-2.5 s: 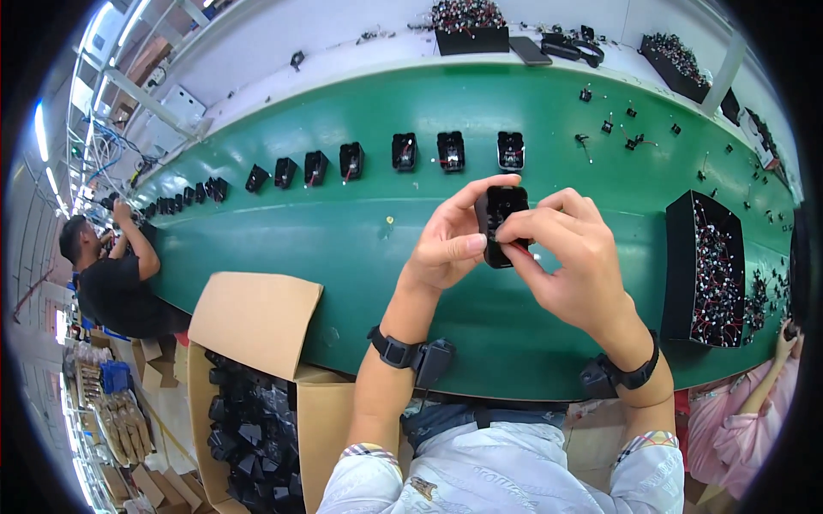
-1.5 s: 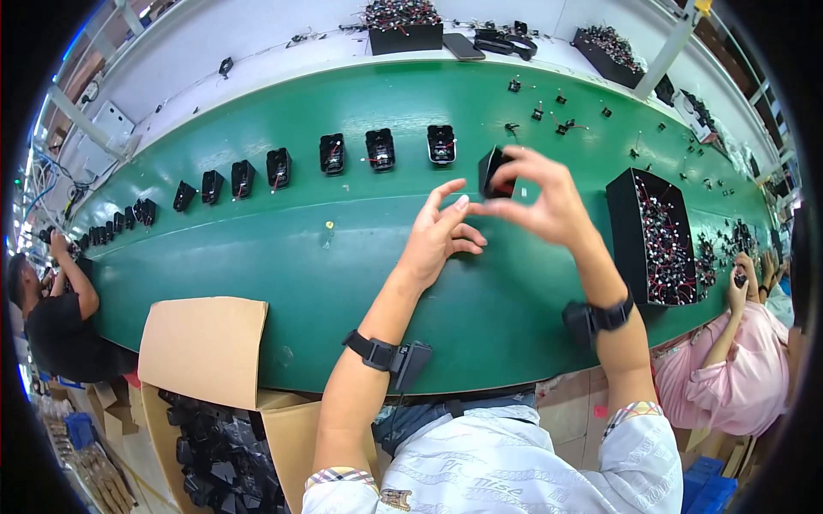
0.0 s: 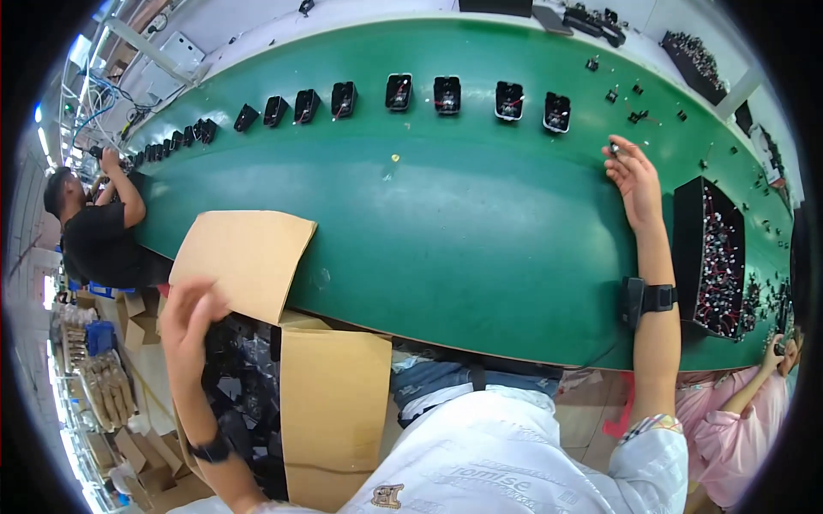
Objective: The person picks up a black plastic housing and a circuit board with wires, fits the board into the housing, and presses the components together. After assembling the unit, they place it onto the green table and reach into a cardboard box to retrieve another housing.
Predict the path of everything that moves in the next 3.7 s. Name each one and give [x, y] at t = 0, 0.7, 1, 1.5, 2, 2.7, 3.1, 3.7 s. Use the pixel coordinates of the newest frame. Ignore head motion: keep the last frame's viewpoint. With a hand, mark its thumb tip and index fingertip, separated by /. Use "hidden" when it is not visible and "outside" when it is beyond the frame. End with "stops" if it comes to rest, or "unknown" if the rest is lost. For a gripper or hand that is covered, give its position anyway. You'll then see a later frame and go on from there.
black plastic housing: hidden hidden hidden [196, 313] [186, 323] [572, 191] [566, 208] [537, 190]
small circuit board with wires: [613, 150] [551, 179] [554, 191] [547, 192] [552, 174] [555, 178] [557, 180] [543, 202]
left hand: [212, 306]/[216, 289] [273, 376]/[264, 350] [254, 353]/[233, 336] [243, 314]/[208, 305] [212, 331]/[178, 289] [560, 177]/[558, 157] [579, 219]/[553, 164] [517, 161]/[547, 165]
right hand: [621, 152]/[610, 138] [557, 186]/[544, 167] [555, 196]/[549, 182] [552, 189]/[546, 183] [561, 175]/[555, 174] [578, 182]/[579, 169] [560, 189]/[569, 180] [550, 210]/[554, 198]

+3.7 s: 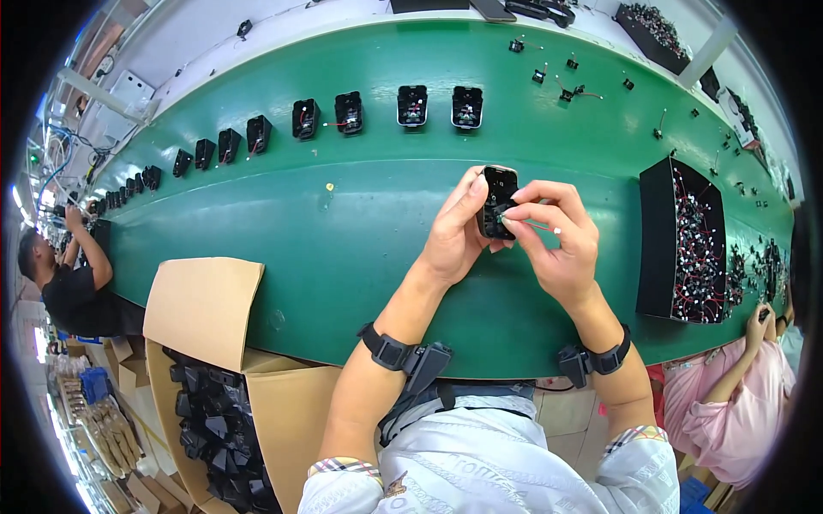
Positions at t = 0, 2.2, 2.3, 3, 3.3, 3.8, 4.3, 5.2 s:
black plastic housing: [498, 203] [492, 223] [490, 224] [494, 116] [486, 110] stops
bunch of wired circuit boards: hidden hidden hidden hidden hidden [552, 65] [593, 66] [617, 84]
left hand: [473, 177]/[507, 175] [487, 166]/[486, 209] [487, 167]/[485, 210] [475, 168]/[483, 195] [477, 173]/[481, 198] [474, 176]/[479, 196] [488, 188]/[486, 203] [491, 201]/[485, 209]
right hand: [514, 222]/[516, 211] [519, 234]/[514, 226] [519, 235]/[515, 228] [504, 138]/[506, 125] [497, 141]/[499, 121] [491, 74]/[500, 45] [581, 75]/[590, 72] [621, 79]/[631, 85]

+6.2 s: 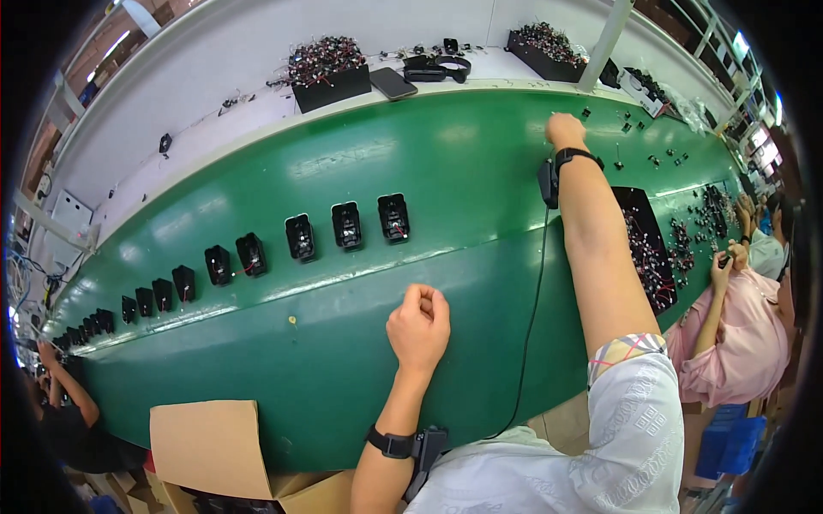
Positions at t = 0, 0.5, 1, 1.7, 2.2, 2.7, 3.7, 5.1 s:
bunch of wired circuit boards: [553, 118] [536, 159] [604, 161] hidden hidden hidden hidden hidden
small circuit board with wires: hidden hidden hidden [602, 161] [538, 154] [495, 354] [413, 319] [419, 283]
handful of black plastic housings: hidden hidden hidden hidden hidden [228, 495] [228, 495] [355, 351]
left hand: [436, 292]/[432, 300] [449, 292]/[444, 298] [444, 289]/[439, 294] [291, 459]/[273, 451] [263, 501]/[242, 495] [265, 494]/[236, 483] [254, 497]/[227, 484] outside
right hand: [550, 129]/[552, 125] [536, 152]/[544, 158] [598, 186]/[615, 195] [604, 169]/[600, 160] [541, 168]/[540, 150] [496, 366]/[497, 349] [414, 328]/[416, 314] [422, 278]/[420, 274]

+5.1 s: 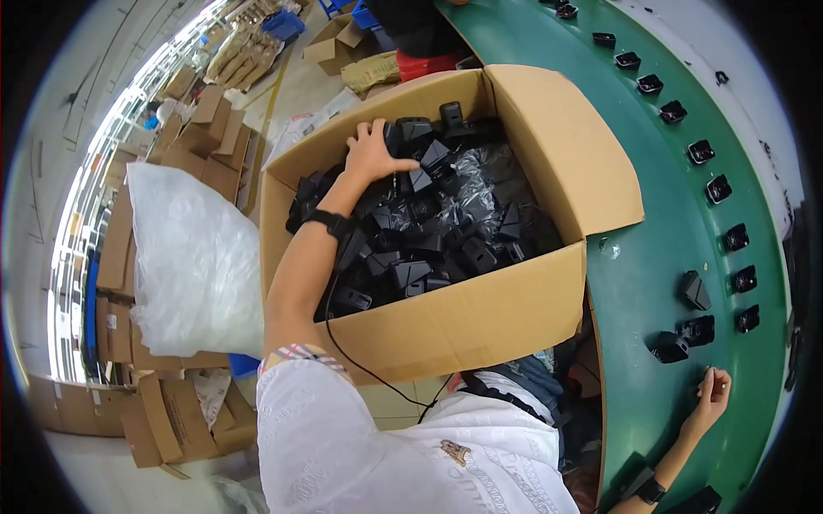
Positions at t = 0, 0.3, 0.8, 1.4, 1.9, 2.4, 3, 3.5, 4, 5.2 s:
small circuit board with wires: [707, 370] [709, 370] [707, 369] [703, 370] [714, 378] hidden hidden [656, 372] [654, 371] hidden
black plastic housing: hidden hidden hidden hidden hidden [652, 389] [661, 392] [664, 393] [659, 392] [651, 331]
handful of black plastic housings: [392, 139] [403, 153] [419, 156] [674, 248] [656, 245] stops
handful of black plastic housings: hidden hidden hidden hidden hidden [389, 215] [425, 188] [415, 179] [704, 275] [654, 306]
left hand: [414, 171]/[382, 121] [430, 192]/[417, 150] [430, 183]/[434, 153] [658, 284]/[692, 268] [554, 169]/[556, 128] [391, 261]/[395, 196] [430, 226]/[433, 185] [419, 212]/[421, 180] [667, 296]/[699, 283] [665, 367]/[670, 321]
right hand: [712, 374]/[713, 371] [712, 373]/[713, 372] [710, 371]/[712, 371] [704, 374]/[709, 373] [706, 383]/[709, 384] [645, 379]/[648, 377] [654, 378]/[659, 377] [658, 380]/[665, 378] [652, 380]/[661, 380] [563, 394]/[569, 388]

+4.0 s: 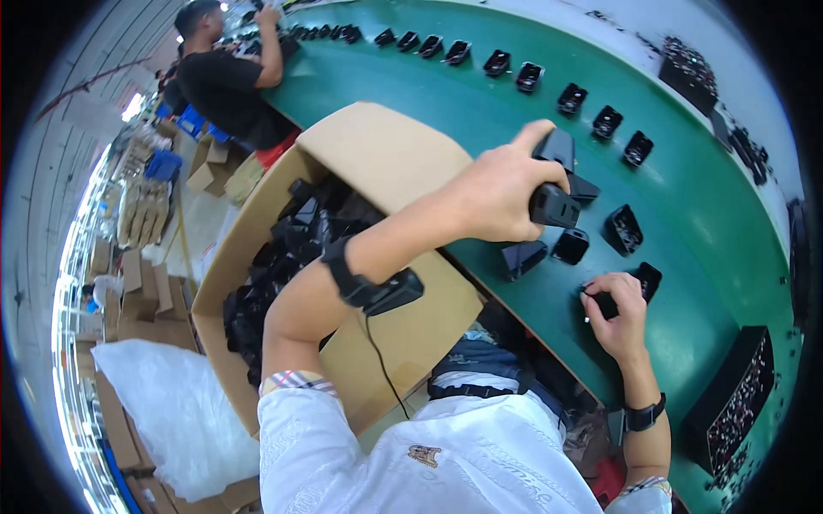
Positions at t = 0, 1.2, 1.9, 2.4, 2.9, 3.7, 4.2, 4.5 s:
small circuit board with wires: [585, 290] hidden [617, 340] [617, 342] [608, 337] [592, 328] hidden hidden
black plastic housing: [604, 305] [497, 275] [600, 317] [610, 326] [603, 327] [602, 319] [604, 318] [614, 330]
handful of black plastic housings: [554, 180] [531, 239] stops
left hand: [529, 225]/[555, 190] [543, 295]/[526, 249] [579, 296]/[611, 297] [583, 352]/[613, 297] [572, 351]/[615, 298] [573, 350]/[610, 288] [592, 361]/[613, 290] [607, 367]/[627, 308]
right hand: [591, 299]/[597, 294] [501, 366]/[503, 358] [616, 351]/[625, 348] [614, 351]/[626, 351] [612, 345]/[619, 336] [598, 335]/[606, 330] [600, 359]/[604, 336] [614, 366]/[607, 357]

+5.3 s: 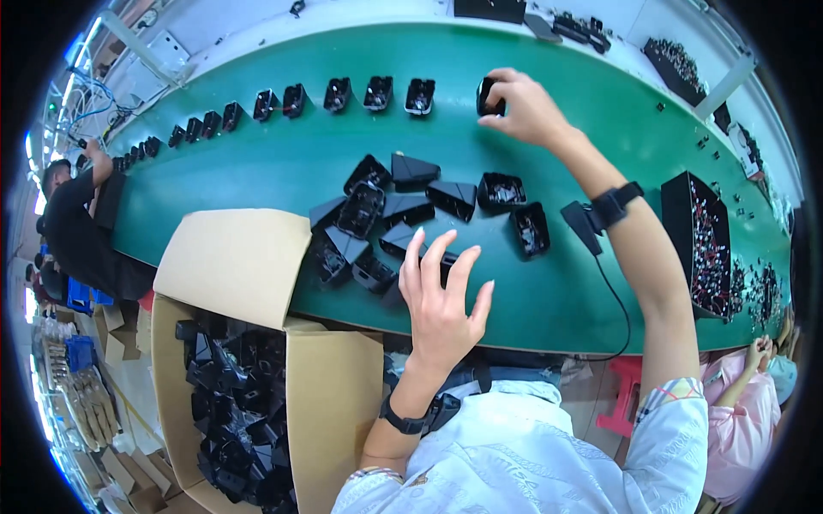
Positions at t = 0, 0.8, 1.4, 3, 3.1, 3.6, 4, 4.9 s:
black plastic housing: [490, 98] [445, 98] stops
black plastic housing: [447, 269] [481, 285] [482, 288] [566, 337] [566, 337] [543, 258] [527, 251] [516, 290]
small circuit board with wires: hidden hidden [721, 233] [594, 313] [592, 312] [569, 268] [546, 266] [530, 295]
left hand: [482, 285]/[476, 251] [492, 283]/[486, 261] [495, 282]/[491, 262] [580, 301]/[595, 289] [580, 306]/[591, 290] [557, 276]/[543, 212] [525, 252]/[515, 205] [492, 284]/[523, 268]
right hand: [488, 121]/[498, 107] [706, 233]/[708, 227] [724, 231]/[724, 233] [595, 314]/[622, 295] [593, 317]/[623, 293] [572, 275]/[583, 269] [546, 275]/[559, 262] [532, 299]/[547, 288]

